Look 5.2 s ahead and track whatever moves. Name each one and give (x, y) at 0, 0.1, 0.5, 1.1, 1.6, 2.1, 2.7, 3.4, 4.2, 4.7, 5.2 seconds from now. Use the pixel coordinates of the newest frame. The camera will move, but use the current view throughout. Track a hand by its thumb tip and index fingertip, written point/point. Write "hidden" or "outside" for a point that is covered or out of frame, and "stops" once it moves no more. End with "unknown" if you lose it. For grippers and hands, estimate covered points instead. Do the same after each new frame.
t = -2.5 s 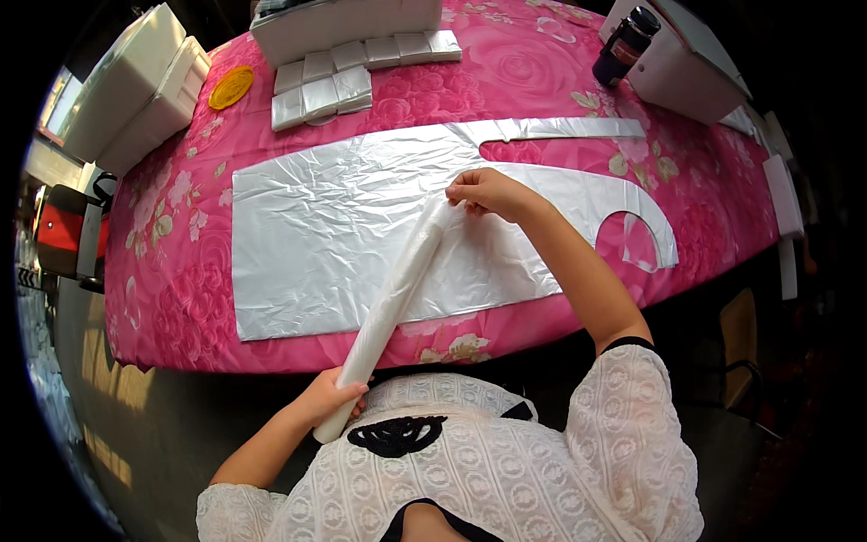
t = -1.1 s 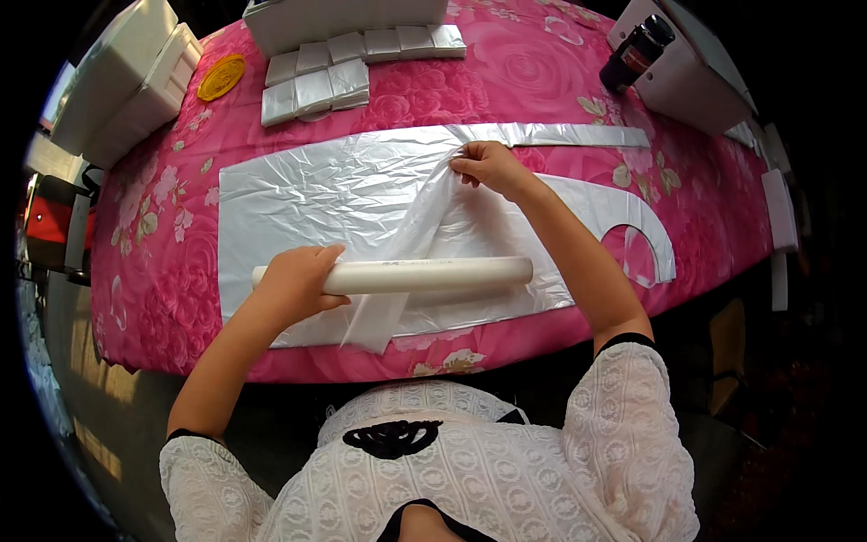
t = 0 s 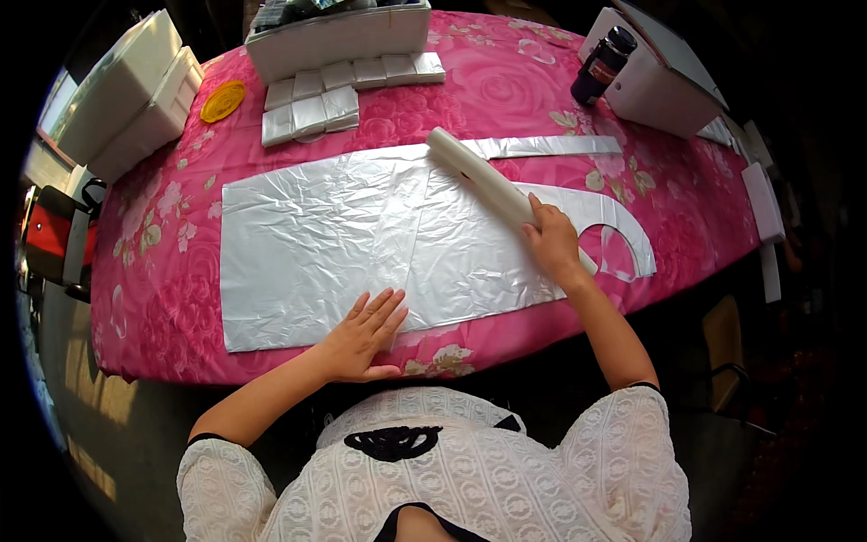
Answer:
white plastic pipe: (508, 196) (506, 199) (417, 272) (416, 264) (376, 194) stops
thin white plastic apron: (398, 244) (396, 245) (388, 257) (390, 254) (396, 281) (397, 288) (398, 294) (395, 295) (395, 268) (395, 261) (391, 275)
left hand: (402, 370)/(403, 307) (399, 366)/(402, 304) (419, 378)/(422, 329) (409, 382)/(420, 329) (402, 374)/(435, 350) (403, 377)/(416, 361) (382, 332)/(390, 311) (374, 308)/(378, 289) (412, 326)/(394, 277) (384, 309)/(386, 296) (394, 339)/(394, 325)
right hand: (523, 229)/(526, 197) (525, 235)/(524, 202) (457, 271)/(430, 251) (462, 258)/(434, 235) (415, 194)/(390, 172) (430, 335)/(394, 316) (417, 318)/(403, 303) (419, 295)/(414, 290) (414, 290)/(411, 255) (421, 280)/(396, 262) (420, 295)/(397, 288)

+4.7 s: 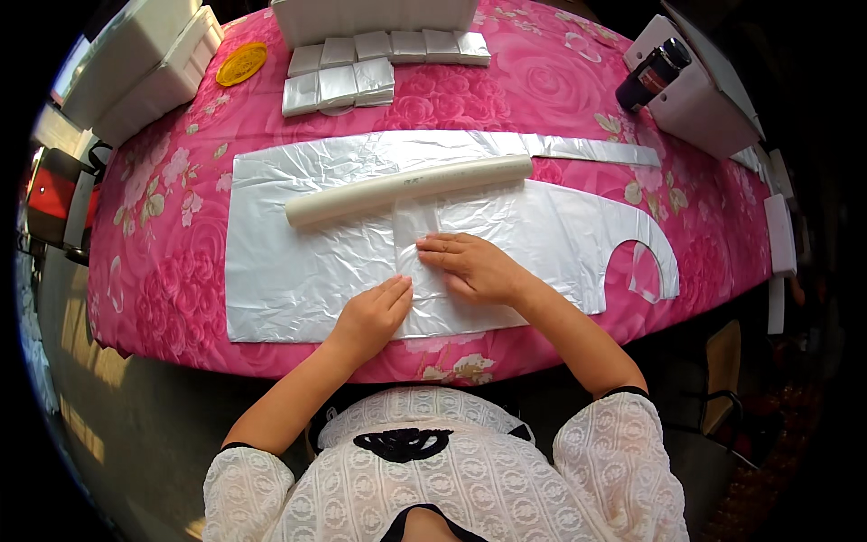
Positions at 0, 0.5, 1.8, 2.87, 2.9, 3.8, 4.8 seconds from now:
thin white plastic apron: (421, 255) (415, 271) (408, 273) (412, 274) (408, 274) (367, 227) (410, 81)
left hand: (404, 305)/(407, 292) (413, 340)/(414, 326) (384, 295)/(367, 248) (400, 321)/(374, 266) (390, 332)/(374, 292) (330, 358)/(327, 327) (361, 339)/(368, 312)
right hand: (446, 278)/(422, 255) (444, 294)/(420, 285) (425, 273)/(440, 290) (426, 280)/(430, 255) (412, 280)/(413, 250) (398, 227)/(400, 222) (419, 124)/(430, 102)

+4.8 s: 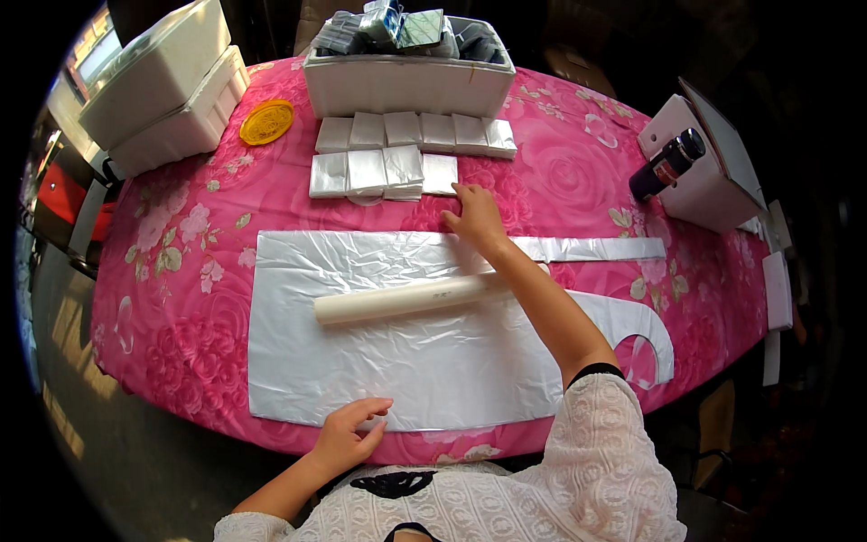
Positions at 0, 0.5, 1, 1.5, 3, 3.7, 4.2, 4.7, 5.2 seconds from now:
white plastic pipe: (428, 294) (485, 340) (493, 370) (498, 368) (512, 379) (508, 367) stops
thin white plastic apron: (413, 339) (413, 339) (413, 339) (413, 339) (455, 348) (442, 331) (442, 332) (442, 332) (467, 325)
left hand: (381, 425)/(390, 402) (405, 436)/(415, 419) (469, 393)/(474, 352) (490, 395)/(495, 350) (361, 351)/(365, 354) (341, 306)/(347, 285) (484, 375)/(487, 334) (484, 398)/(486, 340) (484, 401)/(486, 343)
right hand: (444, 216)/(456, 192) (503, 361)/(508, 327) (487, 383)/(496, 355) (615, 317)/(627, 298) (504, 439)/(527, 421) (494, 445)/(510, 440) (496, 446)/(509, 443) (494, 306)/(503, 316) (552, 169)/(535, 162)

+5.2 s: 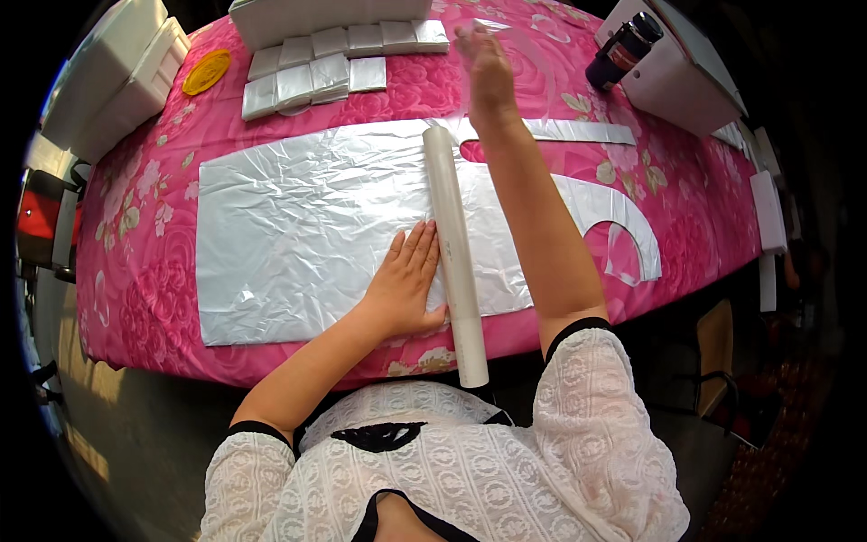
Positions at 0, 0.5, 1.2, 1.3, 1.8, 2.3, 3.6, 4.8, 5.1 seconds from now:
white plastic pipe: (455, 252) (455, 252) (406, 251) (353, 257) (241, 277) (226, 288) (345, 325) (324, 385) (376, 354)
thin white plastic apron: (400, 210) (351, 222) (351, 235) (331, 234) (243, 249) (221, 243) (368, 278) (455, 207) (416, 232)
left hand: (441, 304)/(432, 235) (426, 275)/(427, 227) (322, 147)/(338, 146) (249, 190)/(265, 183) (241, 367)/(223, 346) (259, 407)/(270, 352) (322, 364)/(338, 380) (304, 443)/(308, 424) (305, 409)/(306, 375)
right hand: (469, 38)/(454, 38) (260, 308)/(245, 256) (393, 324)/(365, 282) (334, 400)/(300, 366) (238, 300)/(218, 272) (198, 270)/(216, 230) (379, 208)/(380, 202) (513, 129)/(513, 136) (464, 132)/(463, 139)

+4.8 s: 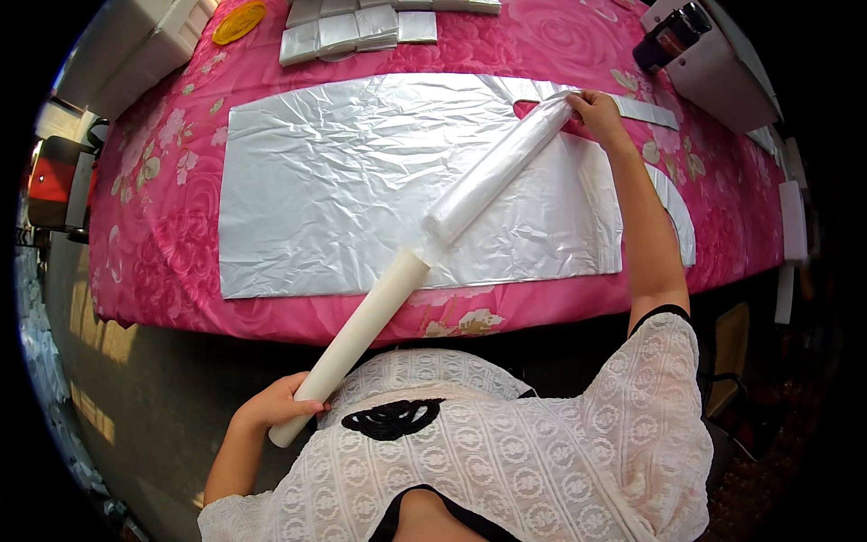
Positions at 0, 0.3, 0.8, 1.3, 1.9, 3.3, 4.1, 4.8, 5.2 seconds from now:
white plastic pipe: (349, 346) (409, 314) (420, 238) (426, 231) (475, 238) (385, 128) stops
thin white plastic apron: (499, 168) (459, 190) (431, 198) (428, 196) (425, 209) (423, 236) (433, 236) (426, 209) (420, 200)
left hand: (324, 407)/(329, 386) (330, 371)/(333, 333) (436, 357)/(448, 285) (438, 358)/(447, 297) (450, 351)/(461, 287) (412, 331)/(431, 320) (406, 266)/(406, 232) (453, 291)/(420, 226) (447, 288)/(420, 223)
right hand: (561, 97)/(560, 103) (513, 93)/(511, 100) (442, 111)/(446, 115) (478, 248)/(453, 208) (534, 240)/(507, 210) (450, 284)/(425, 246) (451, 244)/(443, 237) (441, 229)/(450, 219) (443, 236)/(419, 207)

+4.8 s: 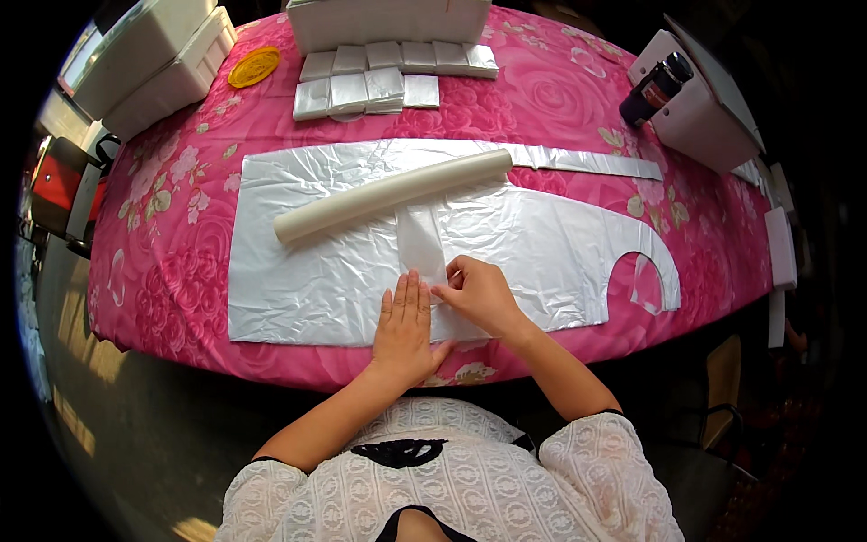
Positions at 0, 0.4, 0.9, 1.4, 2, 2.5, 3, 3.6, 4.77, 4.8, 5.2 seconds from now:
thin white plastic apron: (427, 268) (422, 259) (423, 258) (423, 264) (424, 321) (426, 320) (411, 288) (426, 290) (322, 376) (329, 356) (431, 97)
left hand: (450, 345)/(421, 284) (444, 342)/(421, 281) (404, 315)/(410, 305) (414, 321)/(417, 312) (403, 359)/(415, 334) (403, 348)/(415, 326) (404, 309)/(381, 273) (443, 321)/(413, 262) (321, 383)/(320, 364) (319, 376)/(316, 353) (327, 349)/(323, 312)
right hand: (440, 287)/(449, 278) (442, 294)/(420, 266) (450, 267)/(432, 249) (450, 271)/(429, 263) (451, 330)/(431, 322) (454, 326)/(438, 320) (434, 291)/(441, 292) (433, 291)/(444, 299) (343, 360)/(335, 350) (345, 339)/(339, 329) (431, 103)/(454, 101)

